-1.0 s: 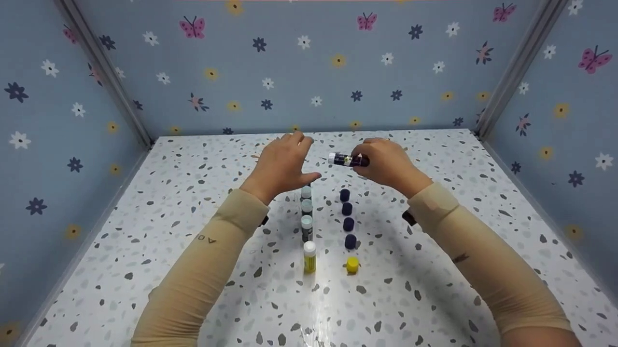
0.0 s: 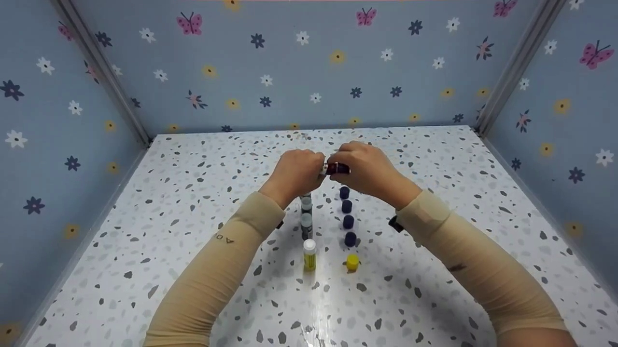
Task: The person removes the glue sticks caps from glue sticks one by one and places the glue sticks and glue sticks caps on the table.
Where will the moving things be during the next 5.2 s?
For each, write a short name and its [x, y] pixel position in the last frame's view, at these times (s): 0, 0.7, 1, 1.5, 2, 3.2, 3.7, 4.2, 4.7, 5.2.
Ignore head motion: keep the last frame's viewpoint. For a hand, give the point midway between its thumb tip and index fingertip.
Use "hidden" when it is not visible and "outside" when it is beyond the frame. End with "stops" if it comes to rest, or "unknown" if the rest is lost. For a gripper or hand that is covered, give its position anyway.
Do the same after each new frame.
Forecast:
dark purple and white glue stick: [325, 169] [319, 169] [318, 170] [320, 171] [320, 172] [298, 167] [290, 158] [286, 153] stops
dark purple glue stick cap: [343, 169] [335, 169] [335, 170] [337, 171] [337, 172] [355, 167] [352, 157] [351, 150] [345, 159] [343, 172]
left hand: [312, 166] [304, 166] [303, 168] [304, 169] [304, 170] [280, 169] [283, 166] [285, 162] stops
right hand: [324, 167] [327, 166] [325, 169] [322, 171] [322, 170] [341, 165] [340, 155] [340, 147] [337, 157] [334, 168]

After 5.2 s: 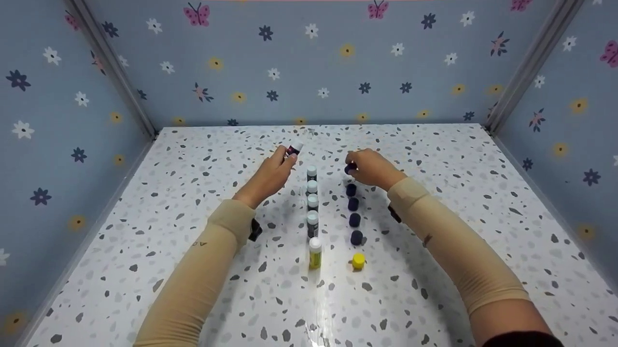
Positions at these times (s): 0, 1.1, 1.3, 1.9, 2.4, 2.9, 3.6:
dark purple and white glue stick: [292, 151] [290, 145] [294, 142] [303, 142] [308, 150] [310, 159] [311, 162]
left hand: [288, 155] [287, 145] [291, 144] [300, 143] [305, 150] [304, 159] [304, 163]

